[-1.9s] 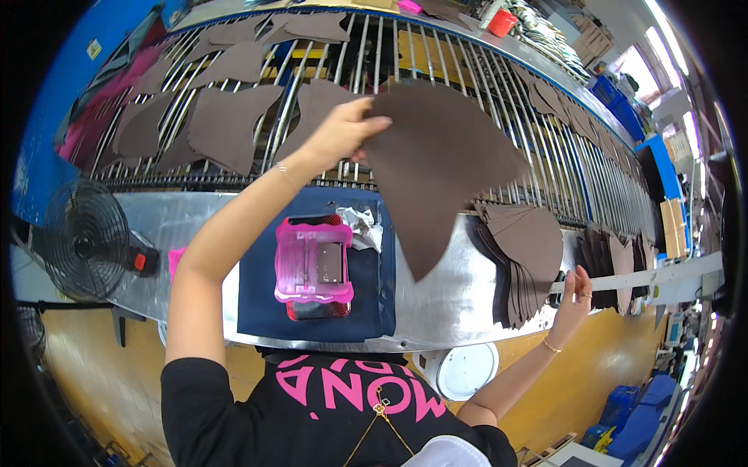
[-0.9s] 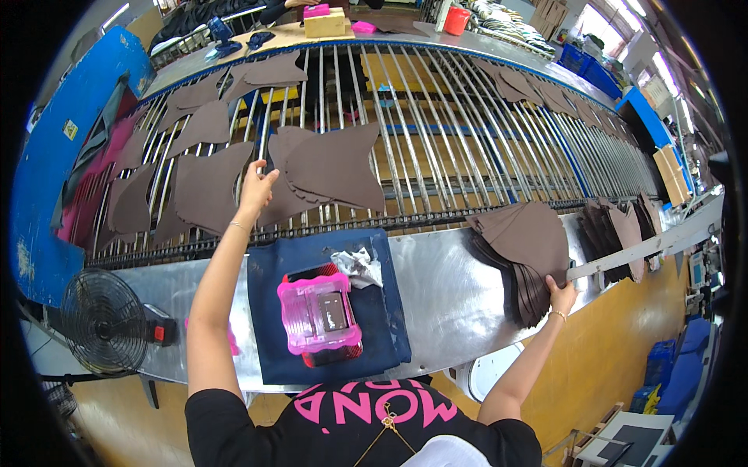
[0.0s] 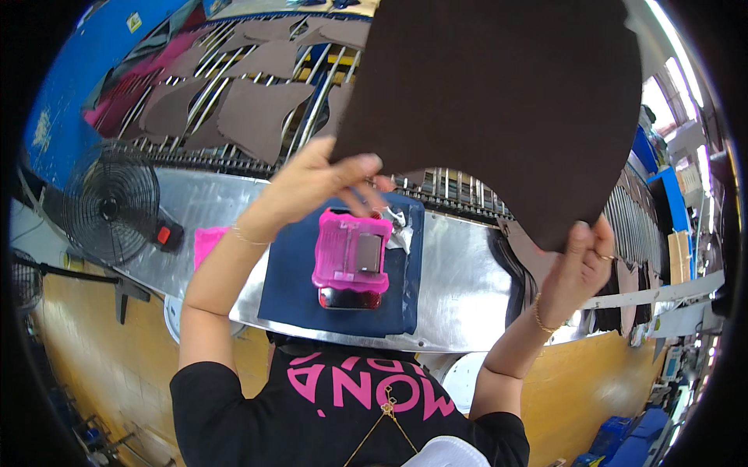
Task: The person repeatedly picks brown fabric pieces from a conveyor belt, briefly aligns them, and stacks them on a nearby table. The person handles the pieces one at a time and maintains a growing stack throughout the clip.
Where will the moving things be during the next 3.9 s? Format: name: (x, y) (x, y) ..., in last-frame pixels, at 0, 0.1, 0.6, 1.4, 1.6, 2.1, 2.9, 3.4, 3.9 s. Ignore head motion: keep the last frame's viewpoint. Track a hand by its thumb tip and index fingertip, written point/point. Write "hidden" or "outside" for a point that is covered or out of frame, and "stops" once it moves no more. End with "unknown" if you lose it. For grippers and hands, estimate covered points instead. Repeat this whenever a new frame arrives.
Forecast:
brown scalloped fabric piece: (497, 99) (467, 95) (347, 135) (526, 243) (521, 178) (387, 40) (341, 52) (330, 59) (330, 59)
left hand: (377, 161)/(384, 156) (311, 136)/(319, 129) (185, 197)/(186, 190) (380, 257)/(379, 248) (392, 234)/(396, 211) (343, 229)/(367, 210) (347, 232)/(361, 204) (343, 230)/(358, 201) (333, 225)/(346, 189)
right hand: (578, 221)/(585, 209) (516, 222)/(527, 212) (378, 244)/(384, 234) (539, 294)/(542, 291) (563, 256)/(566, 247) (440, 82)/(443, 76) (375, 73)/(374, 64) (398, 72)/(402, 64) (558, 231)/(566, 227)

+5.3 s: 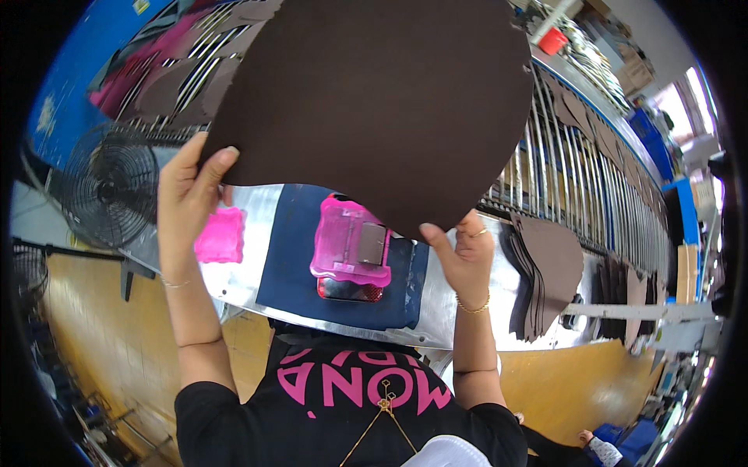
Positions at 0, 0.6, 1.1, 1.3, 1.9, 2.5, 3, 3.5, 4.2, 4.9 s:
brown scalloped fabric piece: (380, 99) (396, 225) (541, 209) (518, 159) (472, 154) stops
brown scalloped fabric piece: (552, 263) (552, 263) (552, 263) (552, 263) (552, 263) (554, 258) (567, 262) (469, 126) (400, 224) (562, 213)
left hand: (230, 151)/(234, 141) (278, 215)/(277, 211) (417, 236)/(417, 223) (385, 204)/(385, 182) (294, 205)/(293, 184) (316, 190)/(320, 170) (303, 191)/(309, 171) (306, 156)/(311, 146) (273, 209)/(273, 205) (468, 143)/(467, 134)
right hand: (423, 227)/(431, 210) (440, 261)/(442, 257) (566, 279)/(568, 265) (552, 220)/(554, 209) (536, 198)/(546, 197) (546, 300)/(555, 312) (560, 303)/(569, 301) (503, 235)/(504, 221) (441, 261)/(439, 253) (582, 270)/(584, 264)

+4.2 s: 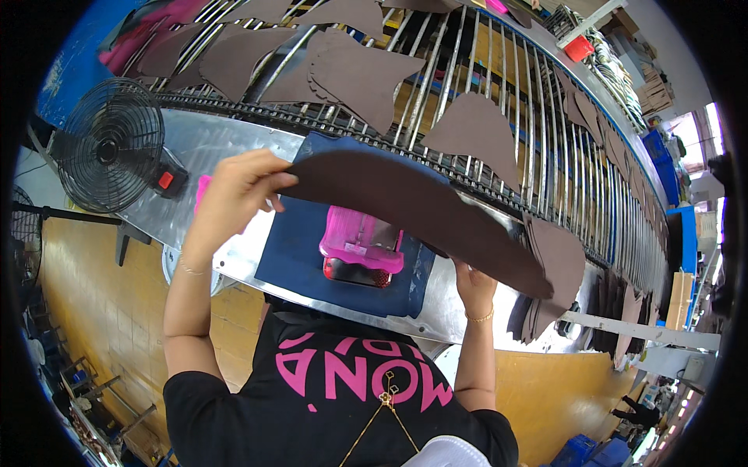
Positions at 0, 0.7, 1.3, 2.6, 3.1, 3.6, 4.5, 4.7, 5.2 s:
brown scalloped fabric piece: (421, 210) (597, 218) (468, 107) (401, 115) stops
brown scalloped fabric piece: (559, 259) (559, 259) (559, 259) (555, 262) (618, 223) (470, 85) (481, 238) (527, 274) (548, 171)
left hand: (286, 180)/(286, 176) (501, 137)/(501, 128) (288, 89)/(284, 63) (329, 127)/(330, 95) (384, 143)/(387, 96) (282, 94)/(287, 82) (341, 198)/(347, 190) (393, 233)/(398, 227) (582, 118)/(578, 113)
right hand: (452, 252)/(451, 244) (589, 280)/(591, 275) (472, 135)/(480, 138) (540, 304)/(544, 318) (580, 269)/(583, 254) (493, 210)/(501, 198) (470, 278)/(476, 269) (516, 311)/(517, 311) (559, 228)/(581, 207)

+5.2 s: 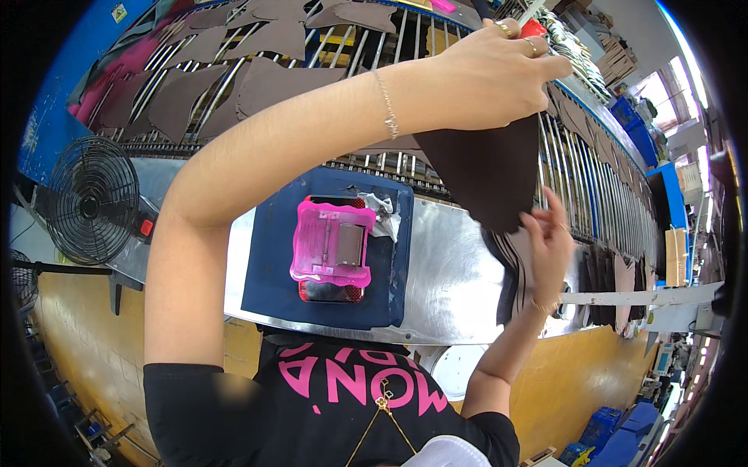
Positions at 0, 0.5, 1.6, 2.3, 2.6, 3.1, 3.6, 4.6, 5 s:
brown scalloped fabric piece: (491, 163) (423, 97) (377, 107) stops
brown scalloped fabric piece: (534, 265) (534, 265) (540, 252) (557, 249) (533, 246) (535, 250) (504, 126) (426, 254) (529, 235)
left hand: (523, 102)/(517, 98) (372, 73)/(386, 14) (275, 169)/(266, 129) (287, 188)/(282, 141) (278, 189)/(274, 146) (292, 194)/(286, 148) (320, 175)/(306, 119) (307, 224)/(309, 217) (478, 241)/(475, 202)
right hand: (526, 216)/(545, 190) (441, 128)/(441, 123) (529, 294)/(540, 306) (563, 288)/(575, 284) (528, 295)/(541, 301) (535, 294)/(549, 299) (533, 234)/(532, 222) (462, 279)/(459, 271) (559, 299)/(557, 298)

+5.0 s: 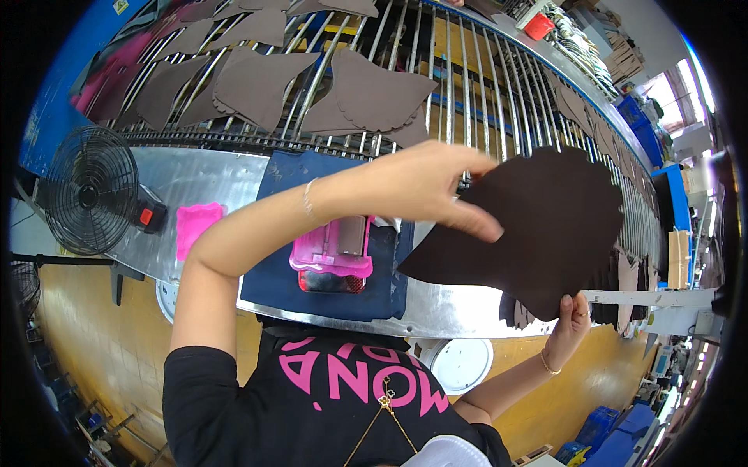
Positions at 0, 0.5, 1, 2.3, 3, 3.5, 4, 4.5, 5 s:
brown scalloped fabric piece: (538, 228) (400, 94) (384, 106) hidden (352, 97) stops
brown scalloped fabric piece: (536, 245) (535, 246) (535, 243) (344, 126) (530, 217) (375, 7) (322, 24) (318, 39) (314, 30)
left hand: (485, 232)/(482, 191) (364, 104)/(361, 94) (361, 107)/(351, 104) (191, 187)/(190, 182) (386, 224)/(386, 211) (318, 218)/(331, 178) (328, 227)/(330, 193) (330, 228)/(331, 194) (323, 216)/(329, 186)
right hand: (564, 295)/(562, 294) (537, 295)/(550, 299) (535, 296)/(551, 304) (385, 235)/(389, 223) (558, 272)/(557, 271) (439, 56)/(440, 50) (359, 40)/(360, 36) (366, 49)/(367, 42) (489, 103)/(489, 91)

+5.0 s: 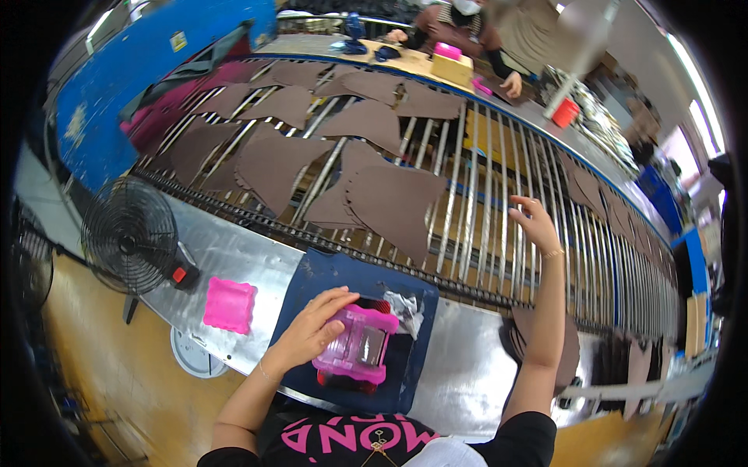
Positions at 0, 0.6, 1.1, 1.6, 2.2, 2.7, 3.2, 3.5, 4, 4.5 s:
brown scalloped fabric piece: (561, 344) (542, 344) (546, 343) (566, 316) (375, 226) (373, 322) (524, 356) (524, 243) (473, 235) (473, 235)
left hand: (346, 326)/(355, 295) (330, 309)/(344, 275) (333, 311)/(345, 278) (335, 298)/(336, 254) (211, 259)/(214, 241) (269, 299)/(270, 295) (401, 339)/(406, 329) (354, 279)/(359, 258) (264, 276)/(264, 255) (304, 263)/(308, 243)
right hand: (512, 213)/(513, 199) (533, 393)/(544, 402) (529, 381)/(542, 391) (574, 369)/(576, 362) (395, 339)/(405, 328) (427, 361)/(426, 351) (550, 371)/(550, 364) (556, 293)/(558, 283) (526, 261)/(536, 256) (530, 387)/(548, 397)

